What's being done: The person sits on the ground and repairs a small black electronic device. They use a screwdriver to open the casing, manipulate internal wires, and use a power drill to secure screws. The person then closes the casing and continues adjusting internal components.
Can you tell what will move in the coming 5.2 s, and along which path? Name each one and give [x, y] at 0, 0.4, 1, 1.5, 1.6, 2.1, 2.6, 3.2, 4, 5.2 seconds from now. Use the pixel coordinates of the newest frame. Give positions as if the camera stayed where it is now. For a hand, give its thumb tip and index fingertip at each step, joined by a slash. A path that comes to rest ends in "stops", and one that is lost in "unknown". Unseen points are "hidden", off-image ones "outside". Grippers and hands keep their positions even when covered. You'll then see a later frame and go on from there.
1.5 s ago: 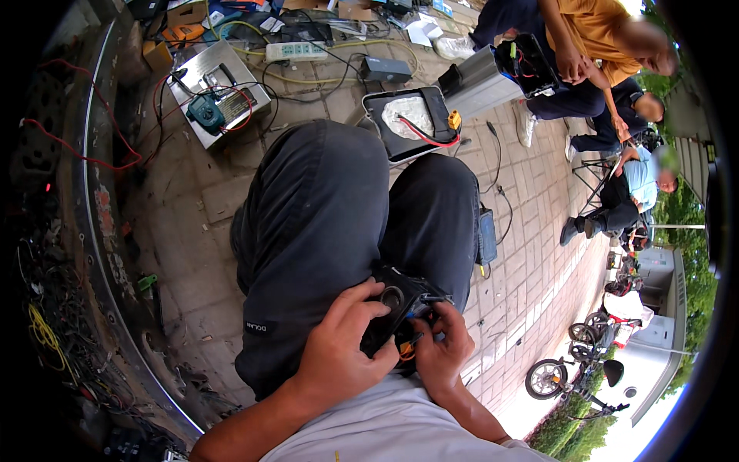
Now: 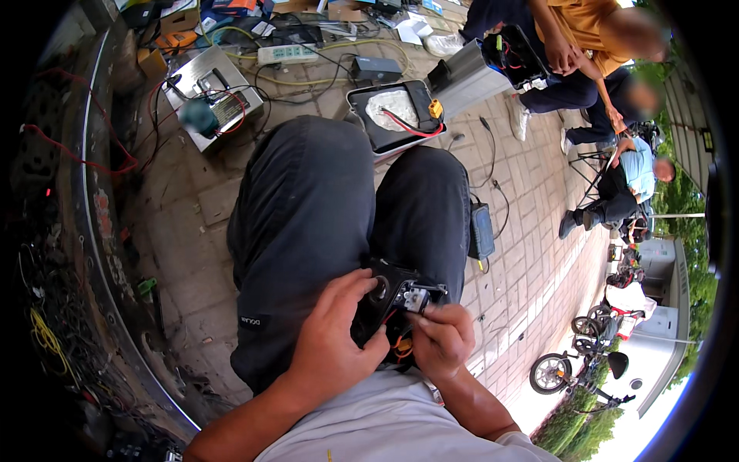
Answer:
silver metal lock cylinder: [415, 299] [406, 301] [410, 311] [423, 368] [421, 358] [419, 344] [409, 301] [415, 301] [415, 305] [415, 307]
left hand: [377, 329]/[373, 285] [372, 325]/[369, 285] [382, 335]/[371, 290] [405, 383]/[414, 359] [403, 377]/[415, 355] [399, 368]/[416, 341] [375, 341]/[369, 307] [383, 341]/[375, 304] [388, 332]/[375, 288] [367, 312]/[375, 282]
right hand: [406, 316]/[420, 318] [414, 316]/[434, 293] [417, 332]/[438, 314] [455, 371]/[423, 353] [442, 360]/[417, 344] [413, 358]/[424, 327] [403, 313]/[428, 301] [402, 305]/[417, 298] [398, 311]/[413, 294] [400, 319]/[411, 296]

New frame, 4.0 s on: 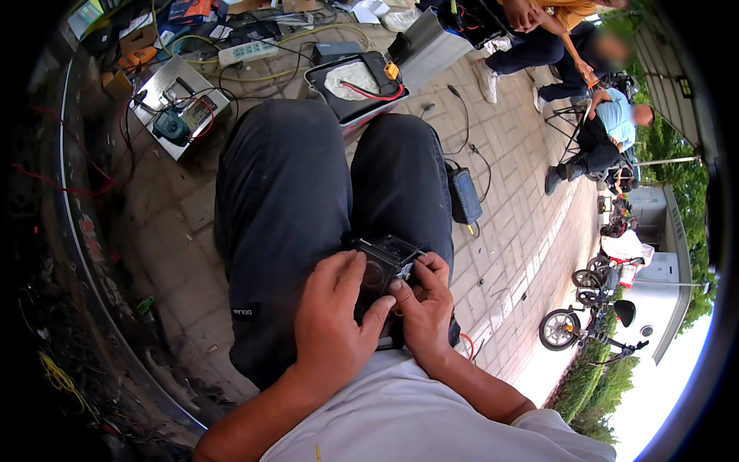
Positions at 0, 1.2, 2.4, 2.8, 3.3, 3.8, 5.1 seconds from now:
black plastic casing with wires: [383, 283] [387, 285] [407, 280] [402, 268] [415, 276] [406, 280] [410, 280]
silver metal lock cylinder: [406, 273] [407, 275] [421, 257] [415, 242] [427, 238] [417, 247] [442, 251]
left hand: [383, 302]/[361, 258] [358, 284]/[361, 253] [393, 261]/[403, 220] [383, 240]/[390, 206] [386, 240]/[385, 212] [377, 241]/[382, 216] [377, 249]/[377, 219]
right hand: [391, 281]/[403, 262] [393, 289]/[401, 264] [414, 270]/[400, 249] [410, 257]/[401, 243] [432, 254]/[430, 230] [427, 266]/[426, 246] [456, 268]/[464, 260]

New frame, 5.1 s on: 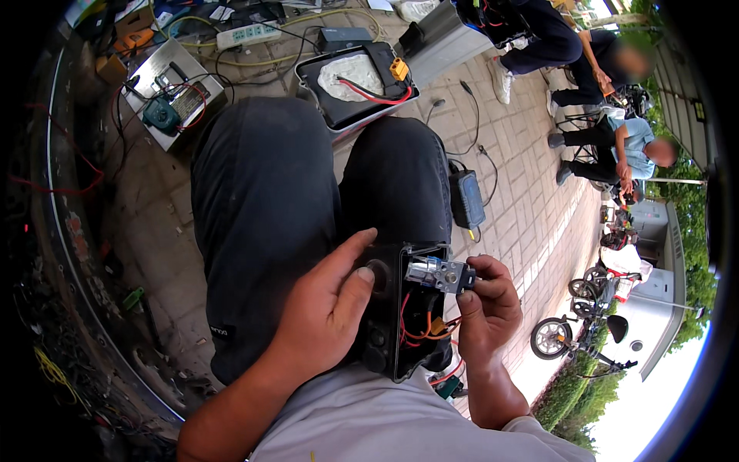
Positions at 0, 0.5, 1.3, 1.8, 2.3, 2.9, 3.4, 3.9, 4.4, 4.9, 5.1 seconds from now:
black plastic casing with wires: [402, 310] [397, 312] [399, 312] [395, 315] [395, 317] [396, 315] [401, 312] [401, 314] [395, 317] [351, 328] [333, 333]
silver metal lock cylinder: [440, 275] [411, 293] [414, 294] [415, 290] [414, 295] [414, 293] [412, 291] [409, 299] [395, 299] [376, 298] [380, 296]
left hand: [368, 275]/[371, 239] [371, 283]/[375, 251] [370, 273]/[368, 241] [371, 269]/[374, 241] [373, 271]/[374, 243] [374, 263]/[377, 243] [375, 268]/[383, 248] [383, 283]/[393, 257] [369, 278]/[383, 251] [329, 278]/[341, 259] [315, 281]/[323, 257]
right hand: [453, 295]/[462, 288] [421, 317]/[410, 282] [421, 314]/[429, 276] [425, 313]/[422, 272] [425, 314]/[417, 275] [421, 303]/[411, 270] [419, 302]/[412, 270] [417, 308]/[412, 277] [395, 311]/[407, 279] [387, 333]/[397, 301] [387, 330]/[397, 303]

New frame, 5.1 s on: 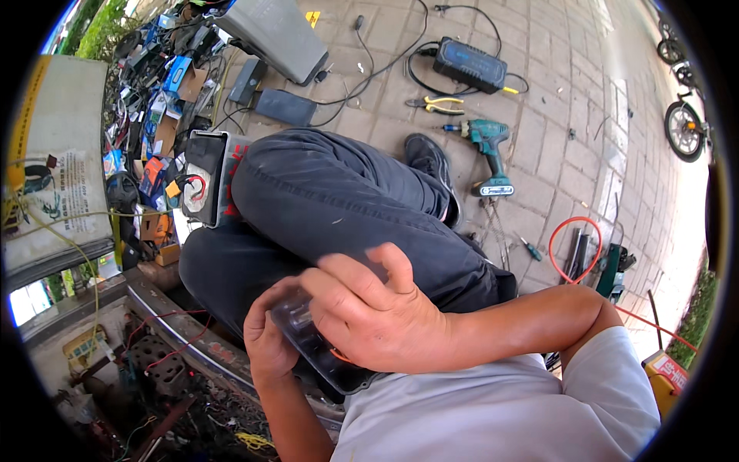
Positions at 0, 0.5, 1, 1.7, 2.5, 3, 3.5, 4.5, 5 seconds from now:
black plastic casing with wires: [323, 338] [324, 341] [320, 341] [313, 335] [369, 308] [361, 308] [387, 298] [376, 303] [377, 296]
silver metal lock cylinder: [297, 312] [301, 316] [294, 312] [288, 315] [380, 306] [352, 304] [364, 310] [361, 303] [360, 301]
left hand: [270, 318]/[284, 290] [272, 321]/[283, 296] [268, 308]/[273, 273] [284, 331]/[278, 324] [343, 292]/[345, 288] [351, 308]/[349, 285] [352, 287]/[358, 279] [350, 301]/[351, 284] [357, 303]/[351, 284]
right hand: [334, 329]/[329, 303] [344, 333]/[330, 307] [331, 328]/[319, 309] [326, 333]/[312, 314] [389, 342]/[349, 295] [374, 315]/[342, 284] [380, 335]/[351, 325] [386, 317]/[384, 300] [371, 319]/[372, 300]

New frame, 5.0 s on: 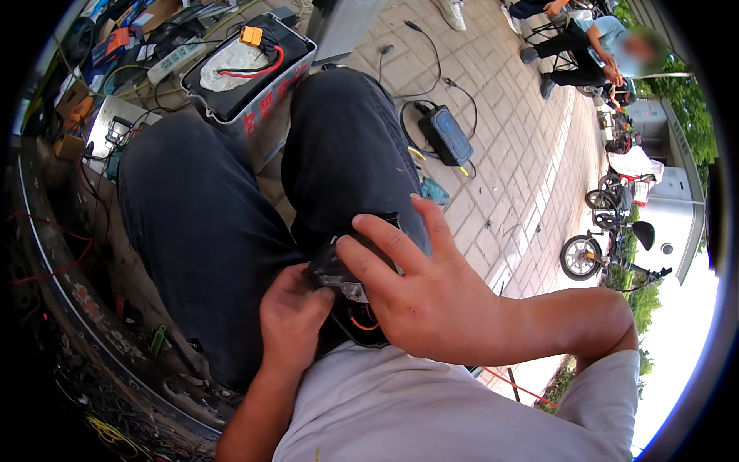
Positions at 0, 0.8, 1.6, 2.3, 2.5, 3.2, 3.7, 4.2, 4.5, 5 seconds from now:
silver metal lock cylinder: [346, 288] [346, 291] [327, 280] [320, 273] [319, 272] [324, 272] [328, 273] [338, 272] [339, 277] [335, 278]
left hand: [327, 291]/[323, 268] [330, 291]/[323, 270] [360, 281]/[325, 239] [352, 271]/[323, 238] [355, 270]/[322, 236] [357, 269]/[324, 236] [365, 272]/[329, 240] [338, 289]/[320, 231] [324, 284]/[324, 235] [315, 280]/[319, 234]
right hand: [375, 305]/[380, 286] [373, 297]/[373, 281] [366, 297]/[359, 279] [364, 286]/[347, 267] [369, 283]/[350, 266] [369, 285]/[350, 262] [375, 286]/[359, 262] [382, 289]/[374, 267] [377, 300]/[374, 281] [359, 307]/[352, 287]

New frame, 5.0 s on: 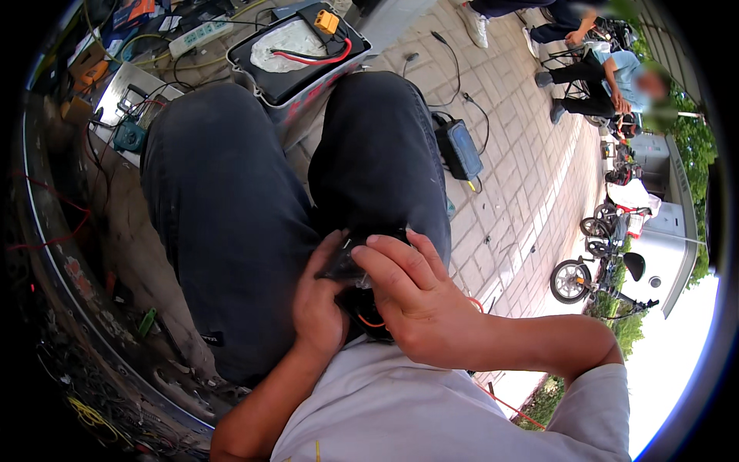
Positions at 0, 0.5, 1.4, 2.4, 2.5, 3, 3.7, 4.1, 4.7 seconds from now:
black plastic casing with wires: [360, 284] [362, 285] [385, 280] [383, 292] [383, 293] [377, 291] [378, 285] [372, 286] [358, 282]
silver metal lock cylinder: [360, 280] [364, 277] [370, 283] [375, 287] [374, 287] [369, 283] [372, 281] [367, 277] [352, 272]
left hand: [334, 279]/[341, 234] [341, 279]/[345, 234] [357, 293]/[344, 247] [358, 295]/[355, 246] [358, 296]/[354, 247] [358, 292]/[350, 247] [344, 291]/[326, 255] [347, 292]/[336, 272] [353, 304]/[321, 279]
right hand: [381, 310]/[376, 290] [390, 304]/[385, 282] [386, 348]/[381, 297] [403, 296]/[383, 260] [403, 296]/[383, 265] [393, 295]/[375, 265] [399, 289]/[420, 249] [398, 304]/[410, 283] [366, 282]/[379, 261]

